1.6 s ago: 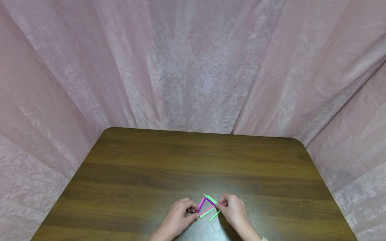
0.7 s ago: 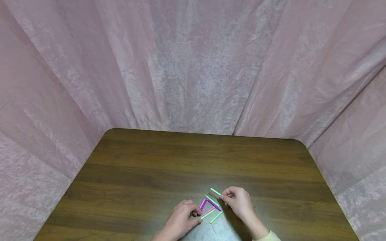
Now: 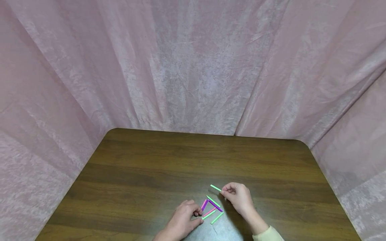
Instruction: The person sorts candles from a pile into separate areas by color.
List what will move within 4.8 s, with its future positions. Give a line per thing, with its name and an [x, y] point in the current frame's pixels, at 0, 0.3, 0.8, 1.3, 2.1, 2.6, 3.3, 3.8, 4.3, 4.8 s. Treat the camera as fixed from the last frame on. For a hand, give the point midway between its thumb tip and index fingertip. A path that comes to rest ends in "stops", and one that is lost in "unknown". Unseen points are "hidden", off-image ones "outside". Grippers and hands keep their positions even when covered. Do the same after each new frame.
green candle: [217, 188] [216, 186] [215, 183] [212, 179] stops
right hand: [220, 191] [220, 189] [218, 184] [215, 180] stops

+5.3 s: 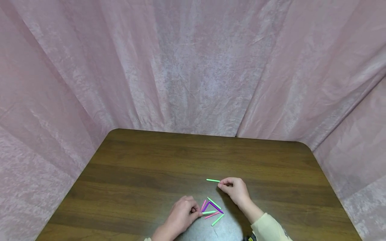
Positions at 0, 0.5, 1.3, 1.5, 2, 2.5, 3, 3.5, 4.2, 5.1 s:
green candle: [209, 213] [207, 208] [209, 201] [209, 200] [210, 196] [212, 191] [212, 186] [212, 183] stops
left hand: [199, 213] [197, 209] [199, 202] [199, 200] [201, 196] [203, 191] [203, 186] [204, 182] stops
right hand: [217, 185] [217, 191] [219, 203] [220, 206] [220, 210] [219, 212] [220, 213] [220, 214] [220, 216] [222, 219]

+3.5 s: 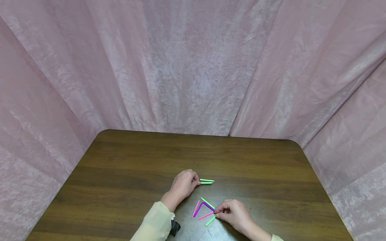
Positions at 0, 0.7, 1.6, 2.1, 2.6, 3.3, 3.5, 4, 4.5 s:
green candle: [211, 221] [211, 221] [211, 222] [210, 221] [210, 219] [210, 215] [210, 214] [212, 208] [214, 201]
left hand: [197, 183] [198, 182] [197, 181] [197, 181] [197, 182] [198, 187] [199, 188] [200, 191] [200, 194]
right hand: [213, 214] [213, 216] [215, 219] [214, 219] [214, 217] [214, 214] [215, 213] [216, 208] [218, 201]

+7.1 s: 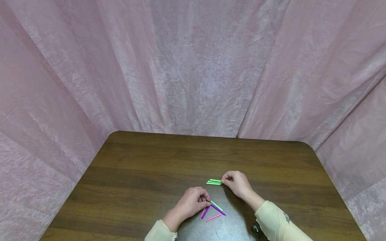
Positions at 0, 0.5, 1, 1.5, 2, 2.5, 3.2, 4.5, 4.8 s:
right hand: [220, 181] [219, 180] [218, 180] [218, 180] [220, 180] [222, 183] [222, 190] [223, 201] [223, 201]

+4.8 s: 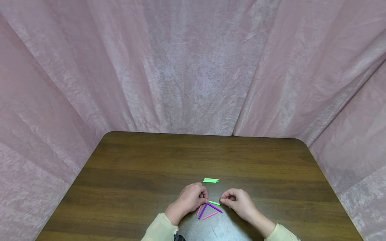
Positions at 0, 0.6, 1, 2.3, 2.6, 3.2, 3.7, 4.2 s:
green candle: [213, 203] [213, 201] [213, 198] [210, 186] [209, 185] [210, 181] [211, 179] [210, 177]
left hand: [205, 200] [204, 199] [204, 196] [202, 185] [201, 184] [202, 181] [202, 180] [203, 178]
right hand: [219, 199] [219, 200] [219, 201] [217, 206] [216, 206] [217, 207] stops

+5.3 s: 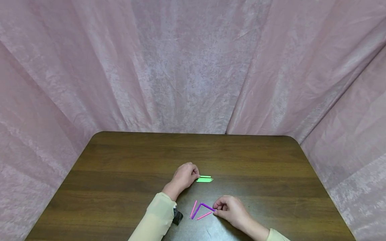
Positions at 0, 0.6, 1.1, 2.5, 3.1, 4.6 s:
purple candle: [208, 207] [208, 207] [208, 207] [208, 208] [211, 206] [225, 192]
left hand: [196, 176] [196, 176] [196, 175] [193, 187] [194, 191] [196, 204]
right hand: [212, 210] [212, 211] [213, 211] [213, 207] [216, 204] [230, 191]

